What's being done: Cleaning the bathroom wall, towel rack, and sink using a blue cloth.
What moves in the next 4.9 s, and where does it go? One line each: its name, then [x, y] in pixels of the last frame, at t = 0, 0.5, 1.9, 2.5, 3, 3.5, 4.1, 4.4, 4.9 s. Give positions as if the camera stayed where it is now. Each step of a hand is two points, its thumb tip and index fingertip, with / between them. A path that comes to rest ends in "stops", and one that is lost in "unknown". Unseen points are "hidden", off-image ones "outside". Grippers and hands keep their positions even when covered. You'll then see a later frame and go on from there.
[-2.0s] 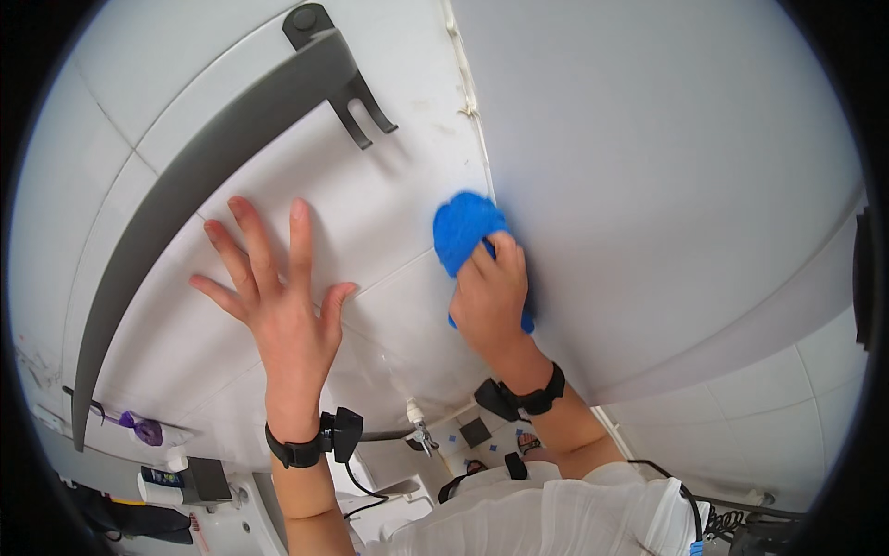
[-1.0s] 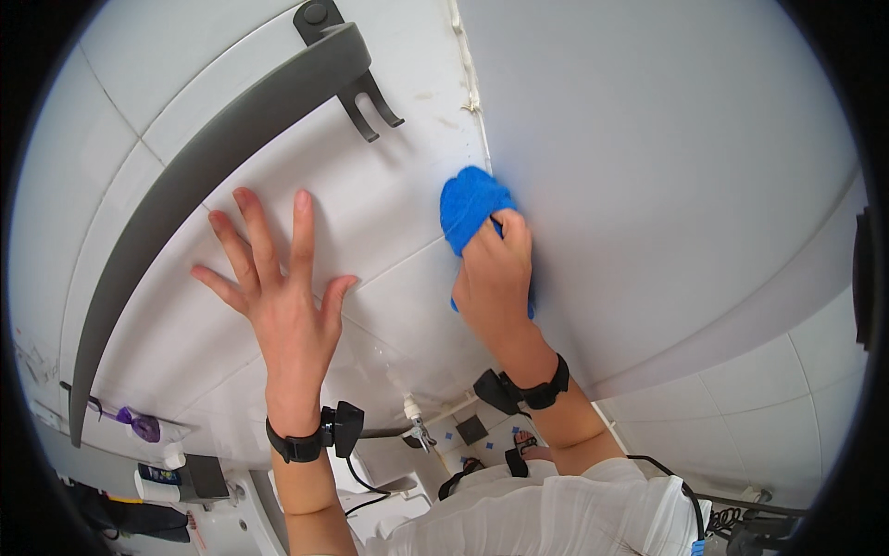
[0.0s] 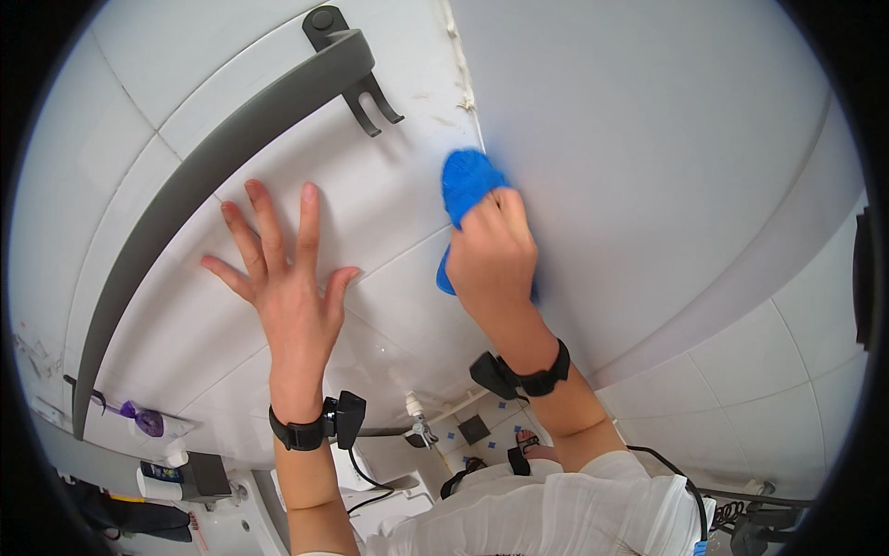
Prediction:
blue cleaning cloth: [471, 186] [476, 197] [470, 193] [459, 125] [456, 132] [462, 133] [422, 28] [467, 147] [430, 104]
right hand: [468, 223]/[462, 203] [464, 220]/[471, 209] [467, 218]/[467, 207] [455, 176]/[442, 149] [453, 181]/[436, 151] [462, 177]/[444, 147] [436, 76]/[421, 66] [478, 175]/[455, 154] [411, 132]/[398, 59]

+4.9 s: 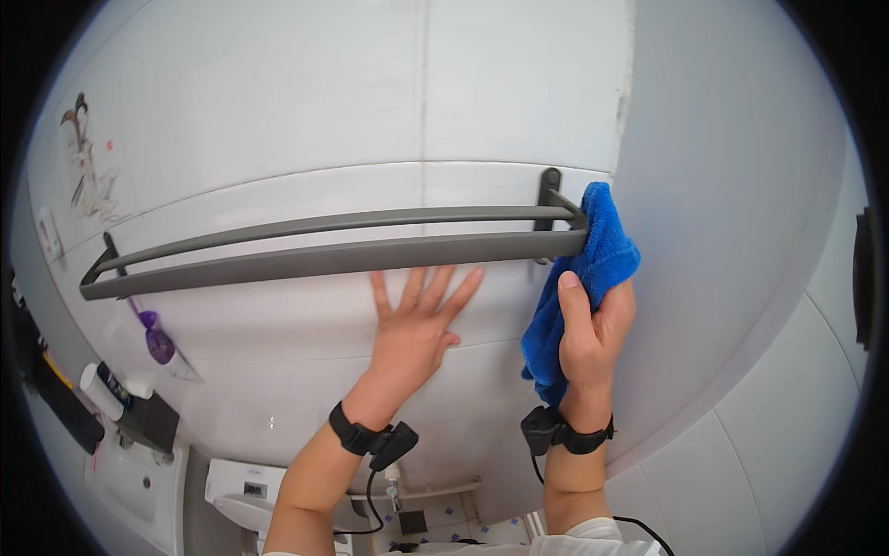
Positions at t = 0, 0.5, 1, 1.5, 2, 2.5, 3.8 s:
blue cleaning cloth: [592, 264] [567, 270] [547, 209] [534, 264] [530, 208] [514, 274] [491, 288]
left hand: [456, 340]/[478, 277] [462, 336]/[485, 276] [378, 325]/[346, 252] [366, 322]/[335, 250] [369, 323]/[339, 252] [357, 321]/[329, 251] [193, 354]/[120, 338]
right hand: [575, 274]/[587, 229] [592, 204]/[580, 229] [488, 231]/[508, 265] [551, 215]/[566, 229] [448, 242]/[475, 265] [540, 216]/[548, 245] [504, 222]/[515, 251]

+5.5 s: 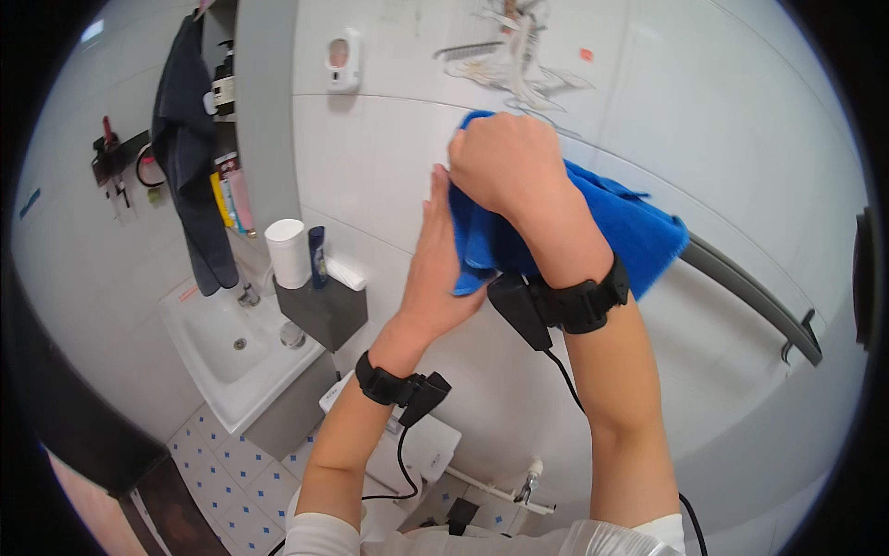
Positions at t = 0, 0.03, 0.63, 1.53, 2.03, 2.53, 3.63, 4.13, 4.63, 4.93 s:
blue cleaning cloth: [597, 215] [598, 214] [653, 288] [730, 317] [698, 365] [649, 419] [648, 453] [711, 389] [735, 334] [696, 358]
left hand: [487, 271]/[455, 180] [485, 272]/[454, 182] [529, 306]/[535, 241] [628, 348]/[601, 248] [672, 381]/[667, 308] [599, 396]/[606, 395] [680, 422]/[696, 410] [648, 354]/[672, 305] [566, 339]/[584, 258] [570, 343]/[576, 260]
right hand: [468, 157]/[476, 162] [468, 158]/[475, 163] [681, 232]/[683, 268] [741, 328]/[736, 319] [755, 408]/[738, 377] [708, 413]/[707, 403] [657, 447]/[666, 438] [691, 379]/[700, 362] [708, 328]/[716, 303] [677, 346]/[688, 317]

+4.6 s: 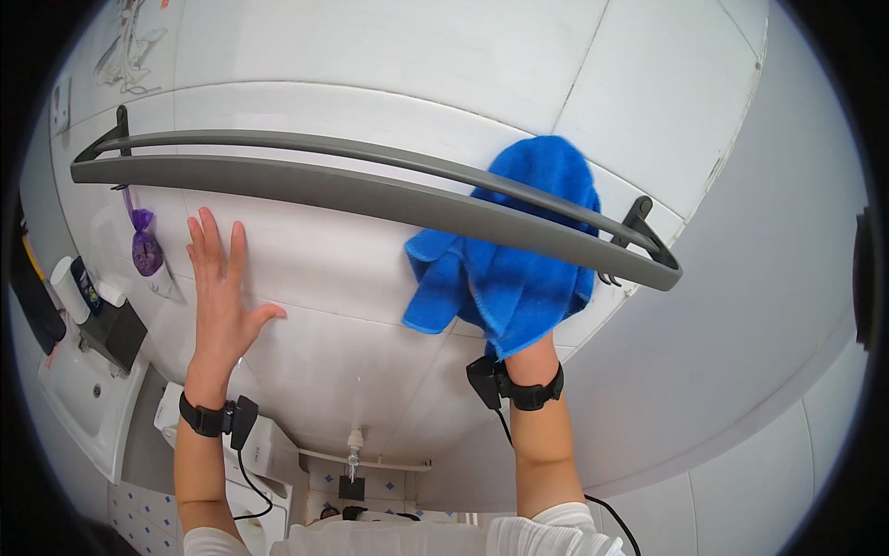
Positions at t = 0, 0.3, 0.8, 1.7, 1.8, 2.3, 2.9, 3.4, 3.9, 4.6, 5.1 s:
blue cleaning cloth: [517, 259] [458, 302] [373, 262] [328, 280] [333, 317] [338, 263] [404, 337] [317, 340] [384, 356] [349, 329] [349, 342]
left hand: [280, 310]/[236, 218] [285, 314]/[238, 222] [288, 313]/[228, 221] [250, 307]/[213, 234] [245, 308]/[209, 235] [244, 306]/[216, 230] [247, 309]/[220, 232] [228, 297]/[211, 227] [215, 295]/[214, 229] [211, 296]/[217, 229] [216, 293]/[222, 233]
right hand: [463, 259]/[476, 221] [422, 290]/[433, 249] [337, 273]/[344, 214] [293, 292]/[280, 250] [298, 322]/[282, 280] [289, 282]/[286, 243] [375, 352]/[363, 317] [304, 350]/[286, 319] [365, 352]/[345, 325] [318, 334]/[317, 301] [314, 344]/[316, 310]

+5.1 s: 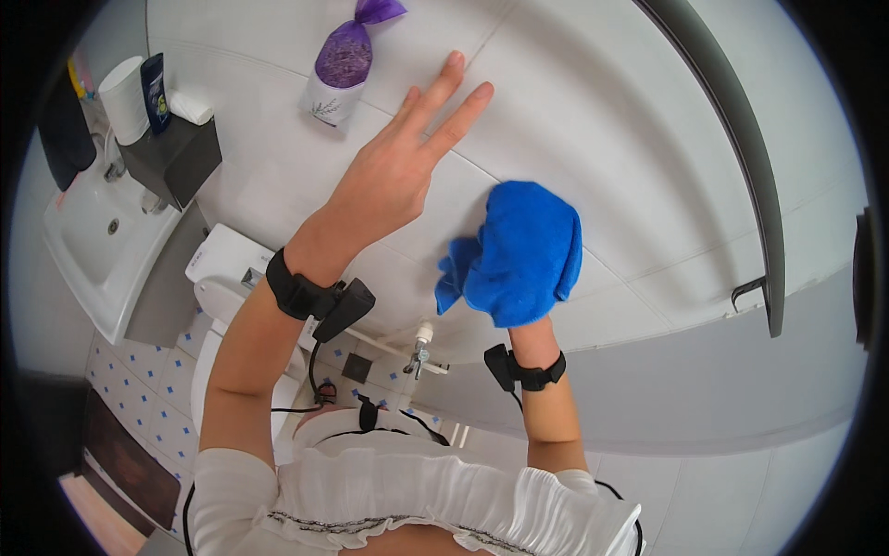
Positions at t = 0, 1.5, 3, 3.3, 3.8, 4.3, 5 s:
blue cleaning cloth: [520, 254] [553, 193] [548, 150] [497, 191] [488, 119] [524, 35] [549, 108]
purple scented sachet: [343, 60] [343, 60] [343, 60] [347, 52] [357, 58] [311, 56] [306, 47]
left hand: [414, 151]/[496, 94] [398, 201]/[458, 145] [406, 201]/[447, 137] [365, 148]/[357, 87] [358, 112]/[327, 63] [307, 123]/[287, 76] [301, 111]/[281, 68]
right hand: [480, 242]/[490, 207] [499, 191]/[522, 154] [504, 131]/[514, 101] [463, 167]/[467, 143] [520, 88]/[490, 60] [510, 8]/outside [527, 93]/[530, 47]

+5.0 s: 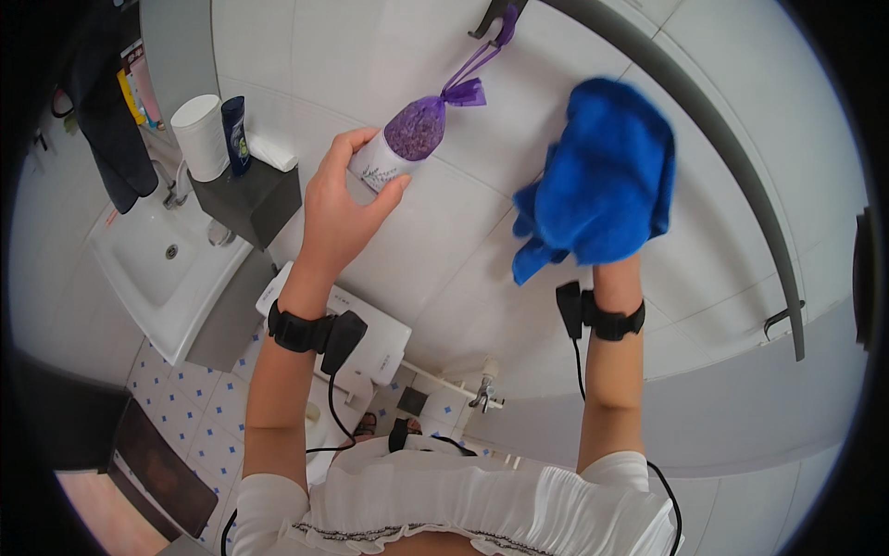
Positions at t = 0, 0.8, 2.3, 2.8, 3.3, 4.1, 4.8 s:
blue cleaning cloth: [603, 175] [556, 260] [586, 309] [565, 290] [581, 300] [598, 312] [598, 284]
purple scented sachet: [413, 132] [428, 138] [451, 142] stops
left hand: [398, 181]/[376, 139] [418, 182]/[393, 140] [416, 200]/[384, 161] [401, 226]/[376, 182] [375, 238]/[352, 196] [353, 266]/[338, 231] [567, 321]/[578, 268]
right hand: [585, 164]/[584, 118] [523, 250]/[530, 213] [565, 289]/[578, 268] [542, 283]/[560, 251] [567, 274]/[580, 252] [580, 280]/[596, 259] [568, 285]/[574, 253]

